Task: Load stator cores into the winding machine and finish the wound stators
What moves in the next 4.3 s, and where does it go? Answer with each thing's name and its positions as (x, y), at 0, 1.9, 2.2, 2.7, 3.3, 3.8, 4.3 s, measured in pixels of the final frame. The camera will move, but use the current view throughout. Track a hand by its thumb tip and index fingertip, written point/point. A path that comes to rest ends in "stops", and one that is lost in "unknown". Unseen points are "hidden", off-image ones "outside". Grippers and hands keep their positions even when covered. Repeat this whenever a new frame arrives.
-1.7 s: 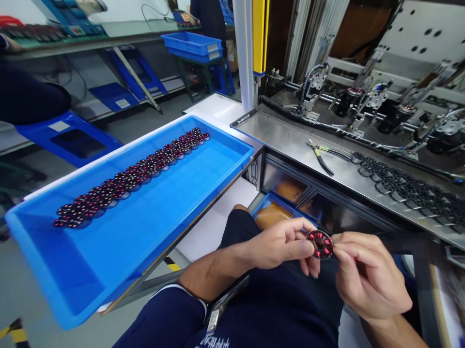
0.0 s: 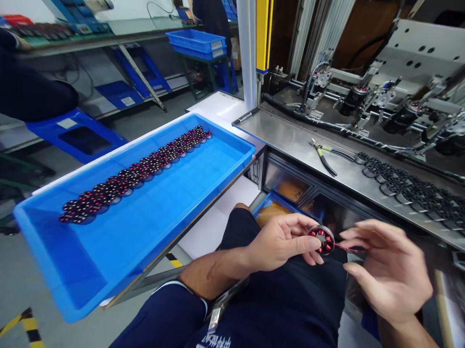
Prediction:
wound stator with red coils: (321, 241) (305, 235) (318, 247) (322, 241) (315, 221) (333, 251) (325, 239)
left hand: (325, 245)/(322, 232) (298, 249)/(300, 214) (310, 239)/(335, 259) (326, 266)/(326, 232) (315, 240)/(312, 216) (321, 277)/(322, 205) (334, 264)/(336, 226)

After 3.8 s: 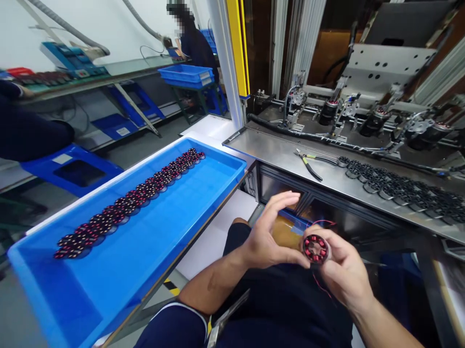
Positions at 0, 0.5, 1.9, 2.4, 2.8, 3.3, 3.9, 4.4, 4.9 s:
wound stator with red coils: (316, 249) (310, 240) (296, 244) (268, 220) (257, 211) (264, 212) (286, 227) stops
green and black wire cutters: (310, 161) (310, 161) (310, 161) (310, 161) (308, 158) (330, 200) (313, 264) stops
left hand: (310, 276)/(304, 209) (319, 262)/(318, 227) (301, 254)/(311, 242) (274, 239)/(275, 213) (258, 210)/(262, 203) (269, 220)/(270, 203) (294, 242)/(293, 218) stops
right hand: (320, 260)/(309, 242) (319, 258)/(324, 245) (330, 264)/(333, 246) (309, 189)/(313, 181) (302, 166)/(309, 161) (324, 209)/(317, 193) (309, 290)/(307, 252) stops

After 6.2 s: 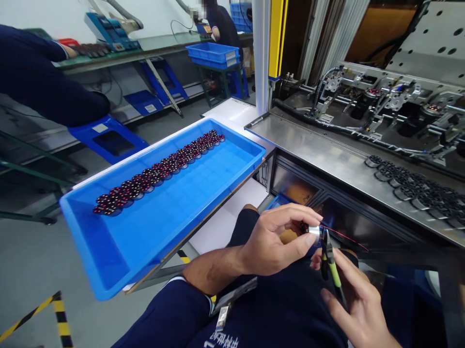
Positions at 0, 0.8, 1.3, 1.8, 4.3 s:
wound stator with red coils: (311, 230) (312, 233) (314, 234) (313, 229) (182, 215)
green and black wire cutters: (329, 261) (334, 258) (346, 276) (336, 273) hidden
left hand: (316, 240)/(322, 229) (316, 242)/(321, 232) (315, 247)/(324, 232) (309, 240)/(319, 223) (184, 226)/(185, 198)
right hand: (325, 283)/(326, 248) (329, 277)/(329, 244) (340, 307)/(335, 261) (333, 309)/(326, 261) unknown

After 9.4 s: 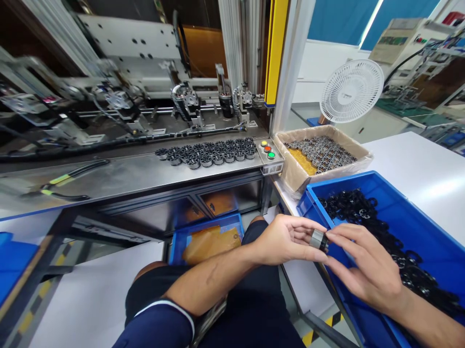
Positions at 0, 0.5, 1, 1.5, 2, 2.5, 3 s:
bare metal stator core: (317, 239) (317, 239) (313, 234) (305, 234) (312, 232) (319, 242) (319, 243)
black plastic end cap: (325, 243) (324, 243) (318, 238) (300, 237) (306, 231) (312, 240) (312, 241)
black plastic end cap: hidden hidden hidden (344, 235) (339, 232) (328, 245) (327, 247)
left hand: (329, 266)/(327, 234) (330, 266)/(327, 233) (322, 250)/(326, 226) (318, 252)/(318, 224) (324, 263)/(323, 225) (331, 275)/(330, 236) (331, 275)/(329, 235)
right hand: (327, 251)/(325, 238) (328, 249)/(325, 235) (339, 229)/(343, 211) (344, 238)/(339, 234) (346, 227)/(343, 222) (335, 253)/(332, 240) (333, 254)/(329, 244)

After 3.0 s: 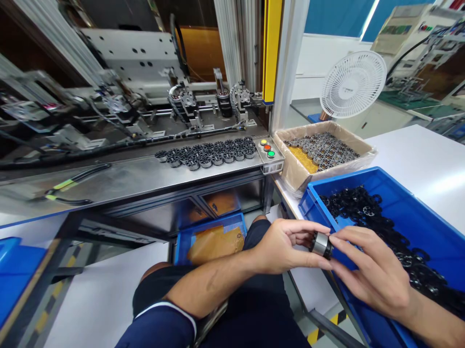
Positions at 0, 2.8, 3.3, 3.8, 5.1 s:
bare metal stator core: (320, 244) (149, 158) stops
bare metal stator core: hidden hidden hidden (302, 199) (331, 241)
left hand: (333, 277)/(331, 235) (302, 144)/(298, 139) (313, 144)/(307, 140) (306, 217)/(313, 192) (346, 275)/(338, 232)
right hand: (335, 255)/(330, 244) (340, 241)/(335, 239) unknown

